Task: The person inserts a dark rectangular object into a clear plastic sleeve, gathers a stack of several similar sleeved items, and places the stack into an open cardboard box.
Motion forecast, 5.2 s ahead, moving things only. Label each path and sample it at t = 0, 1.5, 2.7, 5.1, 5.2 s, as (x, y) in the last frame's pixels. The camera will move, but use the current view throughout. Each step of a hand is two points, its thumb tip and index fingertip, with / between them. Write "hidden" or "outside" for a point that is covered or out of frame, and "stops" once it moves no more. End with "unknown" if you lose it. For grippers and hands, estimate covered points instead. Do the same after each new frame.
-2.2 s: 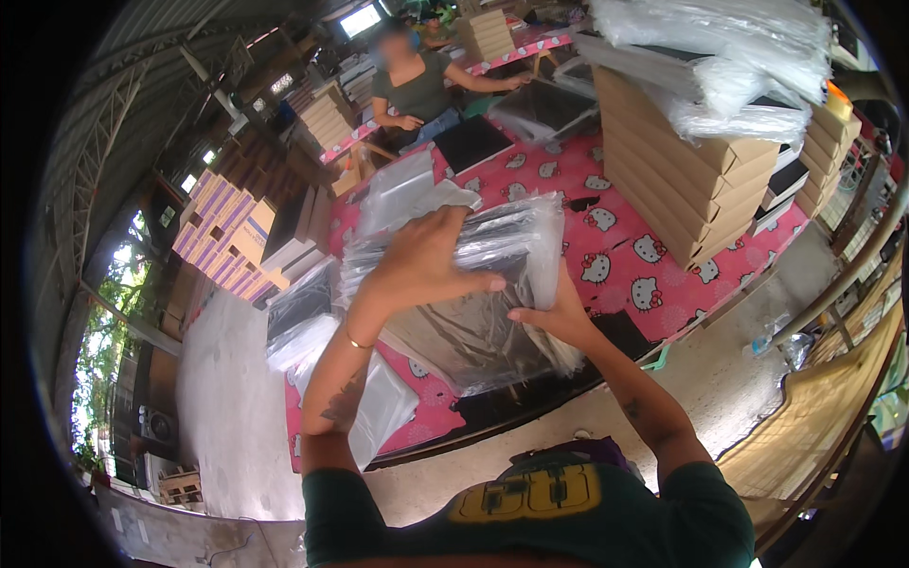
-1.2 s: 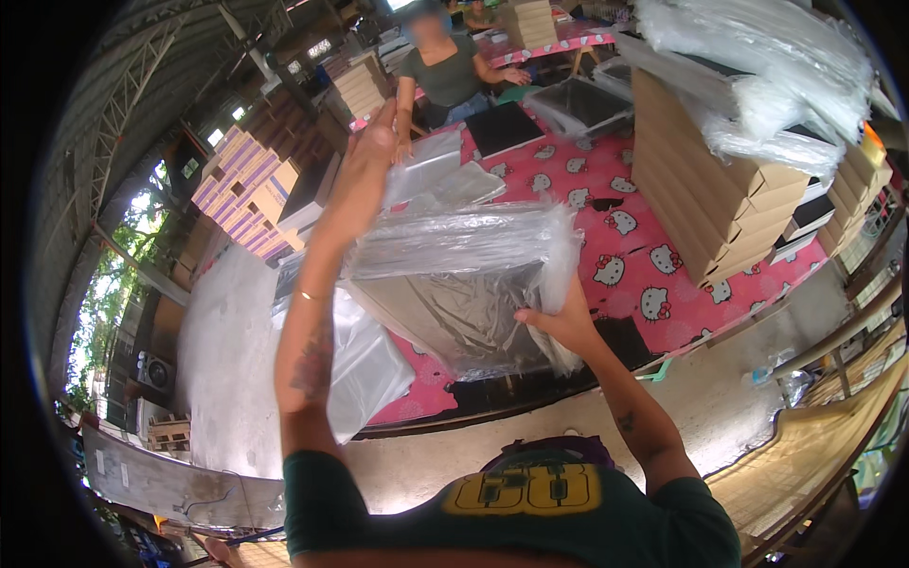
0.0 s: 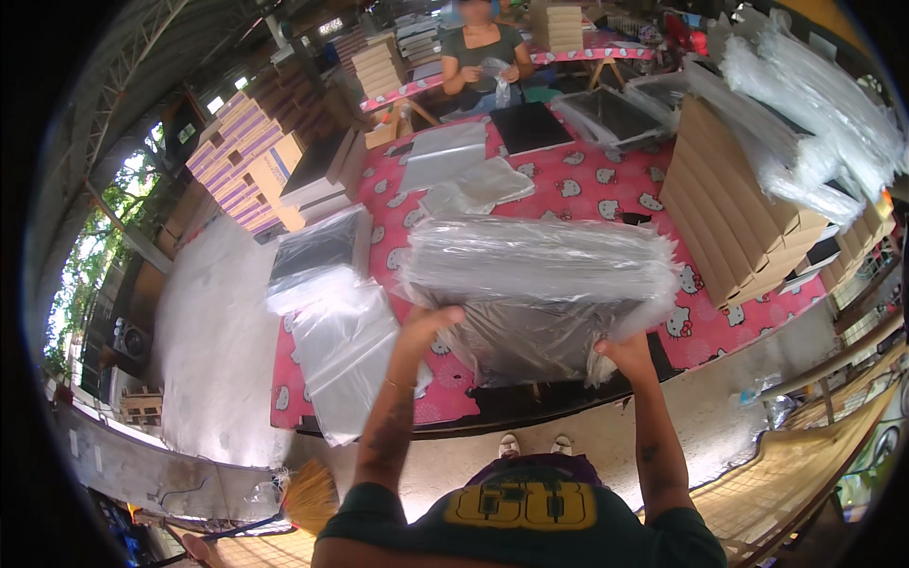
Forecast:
stack of plastic-sleeved black boards: (533, 295) (407, 333) (301, 252) (310, 246) (310, 246)
left hand: (462, 312)/(443, 266) (343, 319)/(376, 338) (268, 261)/(258, 255) (401, 341)/(388, 317) (412, 339)/(400, 316)
right hand: (591, 344)/(609, 303) (438, 286)/(457, 299) (320, 252)/(330, 226) (528, 365)/(523, 348) (532, 375)/(520, 350)

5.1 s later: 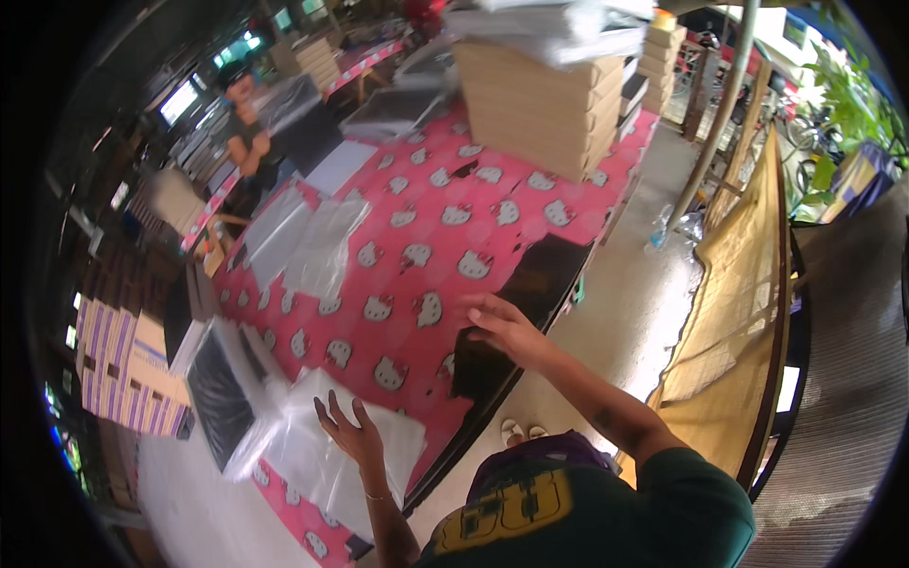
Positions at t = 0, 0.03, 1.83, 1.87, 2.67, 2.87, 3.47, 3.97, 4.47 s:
stack of black-and-white boards: (633, 88) (633, 88) (622, 108) (619, 106) (629, 107) (623, 109) (636, 93) (601, 74) (586, 68)
left hand: (361, 402)/(334, 391) (368, 392)/(342, 381) (575, 227)/(567, 220) (575, 228)/(566, 221) (583, 224)/(570, 211) (582, 226)/(568, 217) (658, 112)/(650, 113) (624, 94)/(621, 104) (617, 81)/(615, 90)
right hand: (478, 313)/(462, 308) (490, 307)/(462, 303) (633, 52)/(625, 67) (631, 52)/(620, 66) (636, 57)/(620, 59) (634, 59)/(622, 65) (644, 61)/(631, 63) (635, 56)/(617, 69) (623, 52)/(615, 56)

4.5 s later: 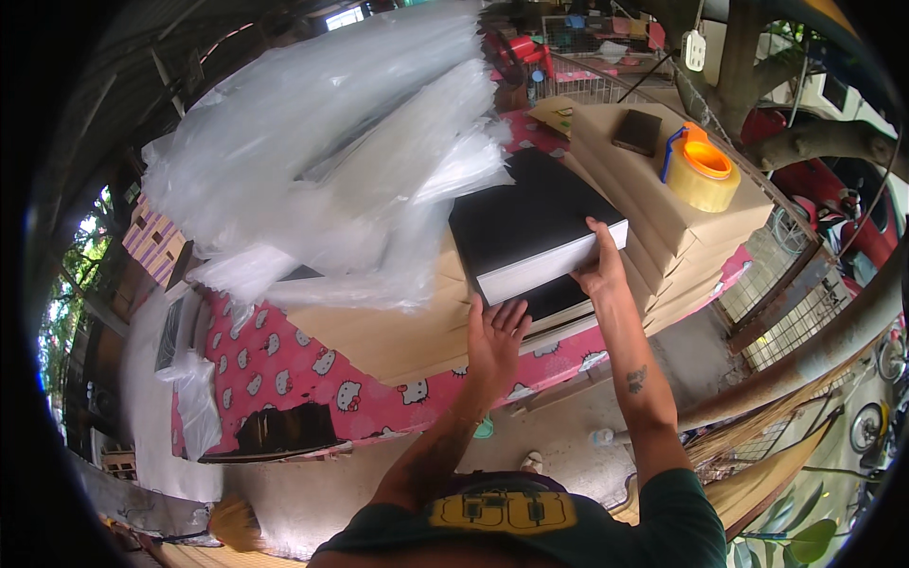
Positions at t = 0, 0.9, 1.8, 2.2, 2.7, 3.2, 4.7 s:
stack of black-and-white boards: (533, 224) (569, 250) (459, 485) (472, 487) (318, 401) (273, 377) (208, 365)
left hand: (474, 298)/(506, 296) (521, 322)/(529, 306) (394, 507)/(415, 473) (358, 500)/(387, 455) (311, 466)/(311, 440) (292, 430)/(286, 408) (200, 411)/(179, 403)
right hand: (591, 221)/(584, 220) (649, 299)/(633, 286) (593, 532)/(589, 491) (605, 544)/(613, 504) (390, 470)/(407, 423) (312, 406)/(313, 369) (270, 385)/(270, 377)

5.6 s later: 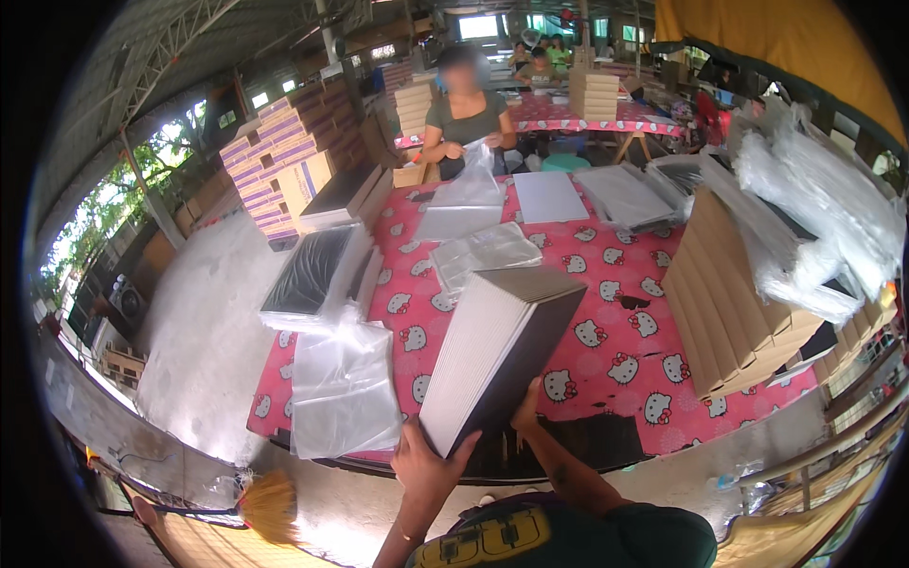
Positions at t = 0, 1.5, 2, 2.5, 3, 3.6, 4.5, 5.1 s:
stack of black-and-white boards: (497, 355) (400, 370) (437, 417) (441, 413) (403, 445) stops
clear plastic sleeve: hidden hidden (336, 395) (342, 396) (403, 443) (450, 456) (431, 481) (445, 507)
left hand: (476, 440)/(420, 421) (407, 421)/(416, 414) (426, 416)/(418, 424) (366, 427)/(364, 425) (410, 449)/(405, 443) (229, 395)/(240, 394) (390, 462)/(392, 465) (376, 487)/(367, 481)
right hand: (542, 378)/(510, 367) (499, 381)/(526, 366) (519, 416)/(514, 424) (510, 414)/(520, 412) (428, 453)/(418, 446) (589, 420)/(572, 402) (468, 496)/(455, 495) (484, 507)/(482, 485)

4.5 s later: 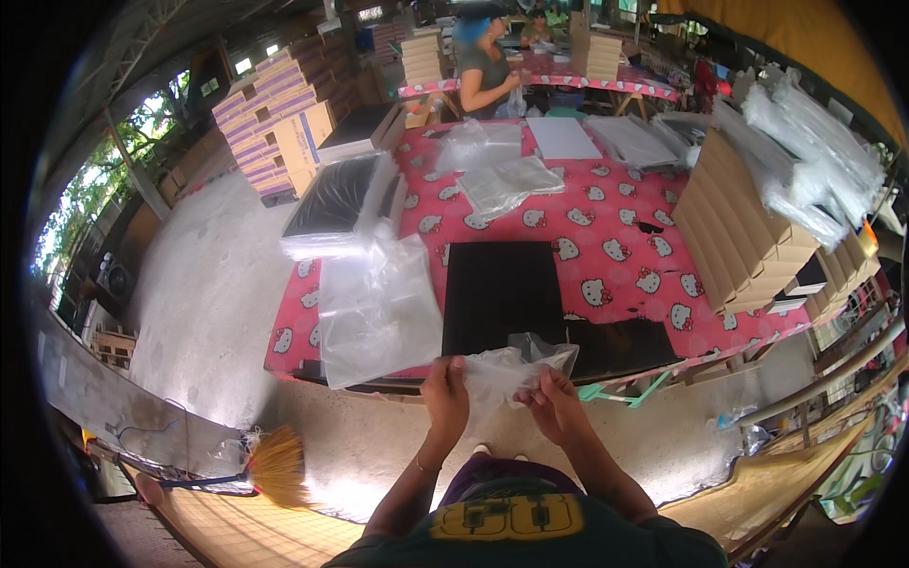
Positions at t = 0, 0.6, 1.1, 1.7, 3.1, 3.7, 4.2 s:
clear plastic sleeve: (508, 372) (528, 399) (546, 358) (555, 312) (546, 401) (505, 414) (516, 405)
black-and-white board: (501, 302) (501, 302) (501, 302) (501, 302) (501, 302) (501, 302) (515, 356)
left hand: (460, 360)/(458, 367) (445, 392)/(435, 385) (487, 374)/(491, 372) (468, 367)/(464, 344) (465, 444)/(466, 441) (439, 410)/(435, 386) (402, 393)/(400, 365)
right hand: (551, 380)/(537, 381) (569, 389)/(565, 364) (577, 372)/(583, 348) (636, 348)/(624, 343) (626, 359)/(607, 367) (574, 413)/(577, 382) (621, 380)/(620, 344)

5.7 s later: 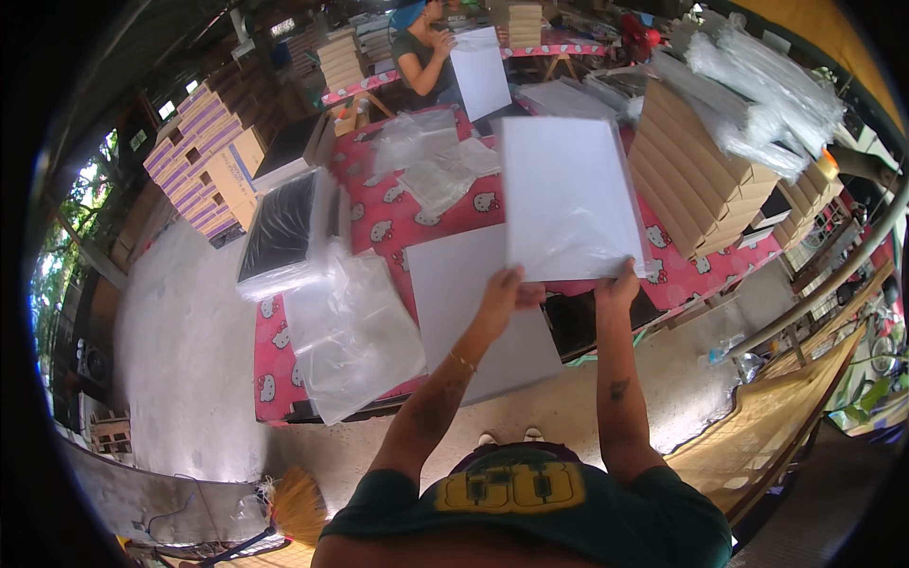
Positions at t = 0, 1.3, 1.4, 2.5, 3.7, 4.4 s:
clear plastic sleeve: (571, 206) (578, 247) stops
black-and-white board: (568, 196) (577, 243) stops
clear plastic sleeve: (355, 338) (439, 312) (441, 316) (477, 344) (495, 405) (499, 407)
black-and-white board: (476, 312) (476, 312) (476, 312) (476, 312) (476, 312) (470, 335)
left hand: (520, 267)/(529, 273) (399, 296)/(402, 298) (405, 300)/(406, 299) (395, 364)/(389, 355) (418, 416)/(421, 405) (415, 416)/(414, 400)
right hand: (631, 256)/(632, 246) (499, 305)/(486, 299) (491, 312)/(477, 306) (574, 350)/(581, 334) (574, 403)/(555, 387) (579, 372)/(579, 354)

